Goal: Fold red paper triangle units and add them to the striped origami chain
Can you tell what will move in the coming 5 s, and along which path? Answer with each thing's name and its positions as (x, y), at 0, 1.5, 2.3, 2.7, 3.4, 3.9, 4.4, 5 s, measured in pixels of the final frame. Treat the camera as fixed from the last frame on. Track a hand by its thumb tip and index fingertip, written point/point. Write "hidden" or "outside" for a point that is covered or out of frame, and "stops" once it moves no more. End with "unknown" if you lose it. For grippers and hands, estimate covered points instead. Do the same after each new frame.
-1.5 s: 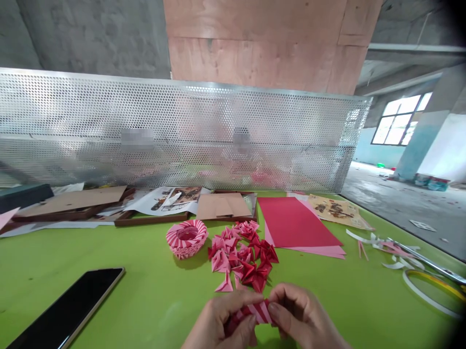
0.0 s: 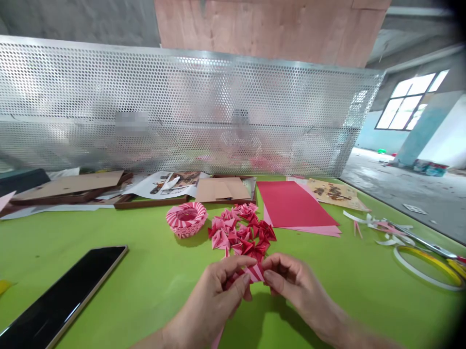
red and pink striped origami chain: (248, 275) (245, 278) (246, 286) stops
left hand: (254, 273)/(259, 266) (248, 284)/(263, 276) (245, 293)/(261, 288) (244, 299)/(262, 281) (248, 293)/(261, 278) (252, 294)/(262, 280) stops
right hand: (263, 272)/(262, 277) (267, 266)/(263, 270) (258, 210)/(258, 206) (249, 205)/(248, 201) (234, 206)/(232, 203) (244, 218)/(242, 215) (230, 207)/(229, 203) (269, 221)/(267, 215)

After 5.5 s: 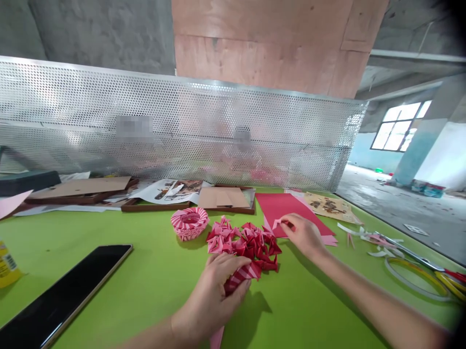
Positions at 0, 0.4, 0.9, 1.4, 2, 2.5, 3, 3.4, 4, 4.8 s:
red and pink striped origami chain: (240, 276) (241, 280) (252, 292) (253, 297) (249, 288) (253, 299) (255, 300) (246, 286) (236, 277) (240, 275)
pink paper triangle unit: (278, 223) (273, 254) (266, 268) (264, 273) (269, 263) (271, 267) (271, 279) (272, 260) (269, 267) (281, 269)
left hand: (248, 281)/(255, 267) (256, 282)/(258, 269) (259, 301)/(267, 282) (260, 305)/(279, 291) (254, 295)/(263, 279) (252, 308)/(275, 291) (252, 307)/(277, 293) (251, 292)/(263, 274) (258, 275)/(254, 266) (245, 270)/(256, 280)
right hand: (280, 225)/(279, 224) (275, 255)/(275, 261) (267, 275)/(267, 279) (266, 271)/(266, 284) (268, 262)/(269, 256) (269, 270)/(271, 265) (273, 284)/(268, 279) (272, 262)/(269, 264) (268, 268)/(266, 272) (282, 275)/(277, 271)

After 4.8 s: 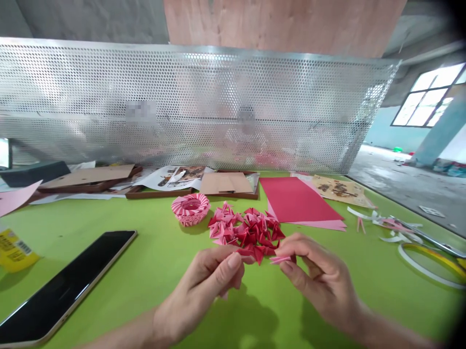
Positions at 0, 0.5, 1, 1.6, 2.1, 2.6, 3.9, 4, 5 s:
red and pink striped origami chain: (237, 264) (245, 284) (242, 283) (244, 281) (244, 281) (245, 282) (244, 289) stops
pink paper triangle unit: (281, 259) (277, 276) (269, 279) (268, 276) (268, 277) (267, 277) (266, 286) stops
left hand: (242, 259)/(254, 268) (255, 296)/(265, 293) (255, 293)/(261, 291) (255, 292)/(264, 289) (253, 293)/(261, 284) (256, 294)/(263, 293) (255, 303)/(260, 293) (257, 305)/(261, 306) (260, 304)/(258, 315)
right hand: (283, 265)/(277, 262) (286, 283)/(276, 280) (281, 286)/(269, 283) (278, 283)/(266, 280) (279, 283)/(267, 282) (279, 283)/(267, 281) (278, 293)/(269, 295) stops

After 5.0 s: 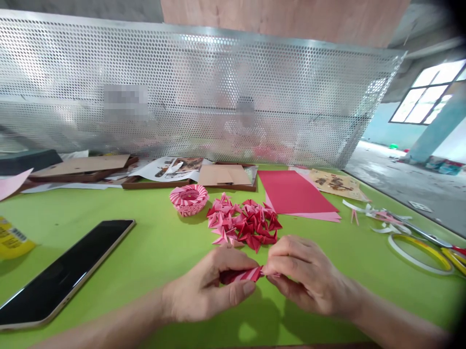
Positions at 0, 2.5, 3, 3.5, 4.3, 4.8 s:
red and pink striped origami chain: (242, 276) hidden hidden (243, 249) stops
pink paper triangle unit: (265, 272) hidden hidden (260, 247) (259, 248) (256, 249)

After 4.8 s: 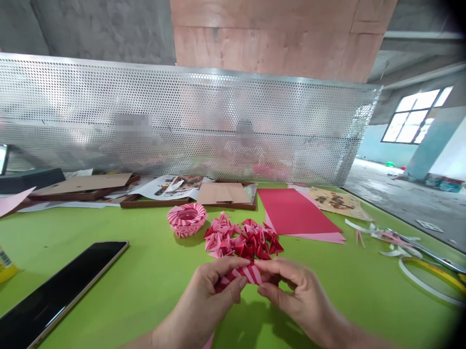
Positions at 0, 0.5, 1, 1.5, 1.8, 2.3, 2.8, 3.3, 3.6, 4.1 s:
red and pink striped origami chain: (240, 275) (241, 274) (239, 274) (239, 274) (238, 275) (225, 274) (221, 292) (217, 302) (231, 289) (235, 293)
pink paper triangle unit: (257, 275) (259, 273) (258, 273) (255, 272) (254, 273) (245, 257) (247, 259) (248, 263) (257, 250) (258, 257)
red paper triangle unit: hidden hidden hidden hidden hidden hidden (279, 240) (284, 230) (270, 236) (275, 242)
left hand: (252, 278)/(257, 269) (253, 273)/(254, 266) (254, 272)/(255, 267) (251, 273)/(251, 268) (251, 277)/(251, 270) (238, 263)/(240, 251) (238, 264)/(242, 261) (244, 259)/(245, 267) (255, 249)/(257, 253) (253, 254)/(256, 256)
right hand: (257, 286)/(248, 272) (256, 288)/(251, 260) (255, 283)/(247, 260) (260, 276)/(260, 293) (258, 277)/(259, 294) (282, 236)/(276, 234) (278, 242)/(278, 241) (287, 233)/(287, 236) (274, 240)/(274, 245) (277, 246)/(275, 250)

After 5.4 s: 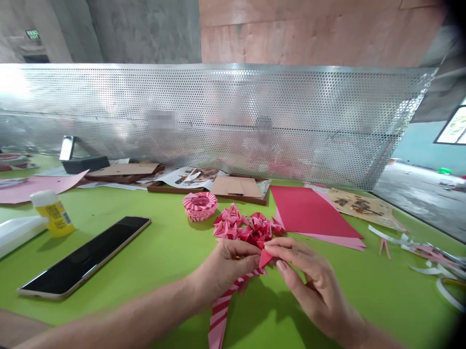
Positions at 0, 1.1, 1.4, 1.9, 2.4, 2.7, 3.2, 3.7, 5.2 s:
red and pink striped origami chain: (226, 296) (226, 293) (231, 282) (234, 278) (236, 276) (236, 277) (240, 251) (252, 259) (253, 267)
pink paper triangle unit: hidden (260, 264) (258, 254) (256, 250) (258, 255) (258, 252) (253, 234) (267, 258) (268, 269)
red paper triangle unit: (266, 258) (276, 246) (280, 239) (282, 244) (278, 246) (277, 246) (284, 240) (285, 254) (279, 267)
left hand: (269, 257)/(275, 267) (267, 257)/(270, 260) (254, 247)/(262, 244) (267, 256)/(265, 248) (265, 254)/(267, 260) (262, 253)/(265, 257) (249, 229)/(262, 236) (266, 264)/(280, 261) (268, 275)/(280, 273)
right hand: (278, 263)/(262, 252) (278, 246)/(277, 248) (284, 239)/(283, 233) (283, 247)/(284, 235) (284, 253)/(274, 238) (287, 252)/(276, 241) (289, 247)/(284, 240) (292, 262)/(285, 254) (291, 272)/(279, 269)

